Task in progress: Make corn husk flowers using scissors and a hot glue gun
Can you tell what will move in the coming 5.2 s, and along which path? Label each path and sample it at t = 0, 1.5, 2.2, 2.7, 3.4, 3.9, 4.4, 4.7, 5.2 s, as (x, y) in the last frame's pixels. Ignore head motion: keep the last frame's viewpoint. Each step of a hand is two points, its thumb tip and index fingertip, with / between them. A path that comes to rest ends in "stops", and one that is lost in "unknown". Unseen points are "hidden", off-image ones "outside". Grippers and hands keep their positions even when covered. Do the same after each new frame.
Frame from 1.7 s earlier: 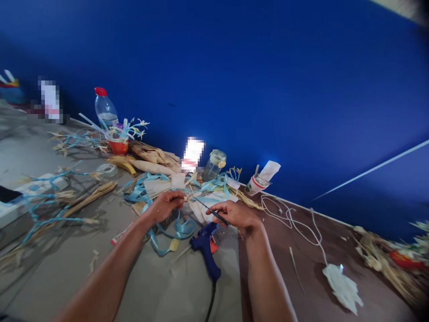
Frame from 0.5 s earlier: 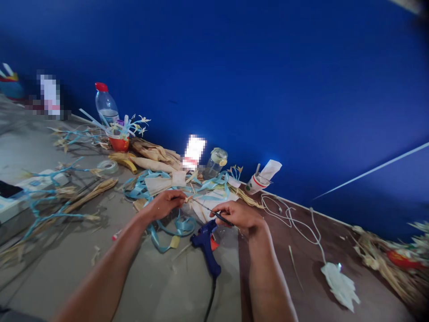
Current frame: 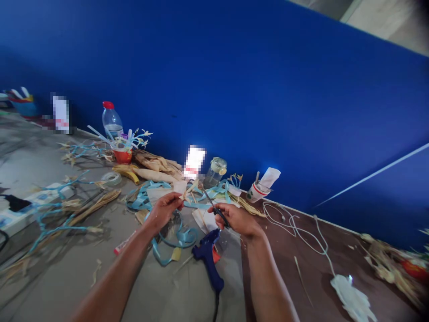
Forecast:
black-handled scissors: (214, 207) (211, 200) (196, 211) stops
small corn husk flower: (184, 195) (162, 184) (165, 184) (167, 186) (173, 188) (190, 202) (192, 205) (191, 202) (193, 200)
left hand: (185, 200)/(183, 199) (165, 186)/(160, 186) (167, 187)/(162, 187) (168, 188)/(165, 189) (174, 191)/(172, 192) (192, 208)/(191, 207) (192, 210)/(194, 211) (192, 208)/(192, 208) (193, 208)/(193, 205)
right hand: (212, 216)/(210, 213) (204, 201)/(207, 195) (196, 210)/(199, 208) (178, 201)/(171, 198) (188, 186)/(189, 188) (204, 193)/(206, 195) (200, 195)/(200, 197) stops

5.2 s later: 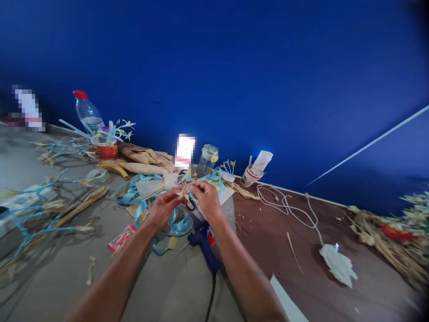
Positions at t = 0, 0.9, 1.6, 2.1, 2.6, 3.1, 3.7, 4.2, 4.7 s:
small corn husk flower: (184, 191) (184, 191) (149, 177) (150, 176) (151, 178) (154, 179) (159, 180) (161, 181) (166, 184)
left hand: (184, 198)/(184, 195) (185, 197)/(184, 194) (153, 179)/(147, 180) (152, 180)/(147, 180) (155, 182)/(151, 182) (158, 182)/(154, 183) (161, 184)/(159, 184) (164, 184)/(163, 186) (167, 186)/(166, 187)
right hand: (190, 186)/(188, 187) (188, 189)/(189, 191) (191, 192)/(190, 194) (176, 186)/(173, 186) (170, 183)/(168, 185) (185, 190)/(183, 192) (184, 217)/(181, 218) (189, 203)/(185, 206) (188, 208)/(184, 210)

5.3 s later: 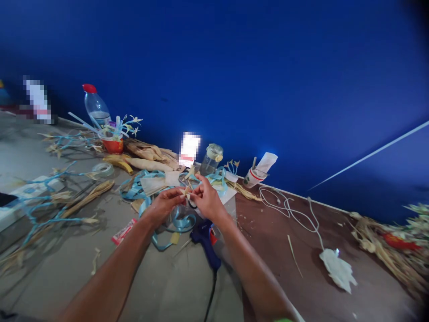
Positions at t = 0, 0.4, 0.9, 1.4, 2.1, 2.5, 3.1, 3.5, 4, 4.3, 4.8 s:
small corn husk flower: (187, 192) (182, 187) (185, 191) (192, 198) (194, 202) (193, 202) (193, 203) (193, 202) (190, 197) (188, 196) (178, 188)
left hand: (186, 197)/(187, 196) (182, 192)/(182, 192) (184, 193)/(184, 193) (190, 201)/(190, 201) (189, 205)/(194, 197) (190, 207)/(194, 203) (190, 206)/(192, 205) (190, 205)/(191, 205) (187, 201)/(188, 201) (187, 200)/(186, 199) (180, 193)/(178, 193)
right hand: (190, 194)/(193, 176) (196, 190)/(198, 180) (194, 189)/(194, 193) (201, 192)/(202, 195) (198, 197)/(199, 200) (198, 200)/(199, 203) (201, 191)/(203, 198) (196, 198)/(197, 201) (201, 189)/(202, 195) (201, 195)/(200, 198) (201, 194)/(201, 197)

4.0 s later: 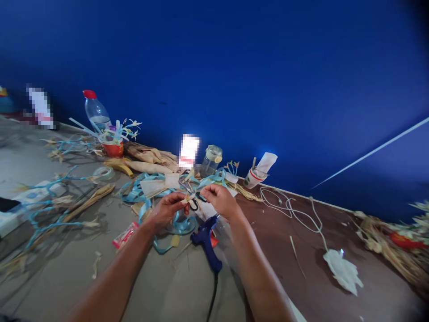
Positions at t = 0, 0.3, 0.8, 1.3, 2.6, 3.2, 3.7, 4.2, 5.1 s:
blue hot glue gun: (206, 240) (206, 240) (206, 240) (205, 236) (221, 187) (213, 197) (211, 199) stops
small corn husk flower: (190, 199) (187, 198) (177, 190) (181, 191) stops
left hand: (187, 203)/(188, 203) (187, 202)/(186, 201) (179, 195)/(178, 195) (181, 196)/(179, 195) (178, 194)/(177, 194) (179, 197)/(178, 195) stops
right hand: (201, 191)/(202, 197) (201, 197)/(200, 199) (201, 196)/(201, 198) (203, 254)/(209, 222) (218, 196)/(206, 193) (208, 213)/(208, 212) (208, 213)/(211, 215) unknown

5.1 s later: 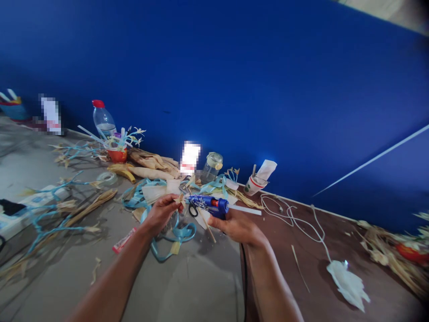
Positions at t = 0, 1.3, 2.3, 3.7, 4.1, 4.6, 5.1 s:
blue hot glue gun: (210, 206) (214, 204) (191, 230) stops
small corn husk flower: (181, 199) (179, 199) (190, 210) (188, 212) (188, 211) (189, 209) (190, 206)
left hand: (181, 204)/(181, 202) (182, 203)/(179, 201) (186, 213)/(186, 212) (186, 214)/(186, 212) (187, 213)/(187, 212) (188, 213)/(188, 211) (188, 211)/(188, 211)
right hand: (206, 218)/(201, 210) (210, 216)/(216, 212) (195, 208)/(194, 207) (196, 212)/(192, 211) (194, 211)/(193, 209) (195, 209)/(195, 206) (197, 208)/(194, 209)

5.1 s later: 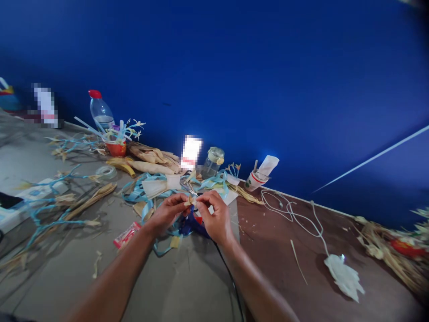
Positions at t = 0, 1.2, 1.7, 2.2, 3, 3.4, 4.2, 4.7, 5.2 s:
right hand: (199, 202)/(195, 203) (198, 209)/(192, 201) (207, 197)/(204, 192) (200, 197)/(199, 202) (197, 200)/(199, 205) (197, 201)/(197, 201) (192, 207)/(194, 203) stops

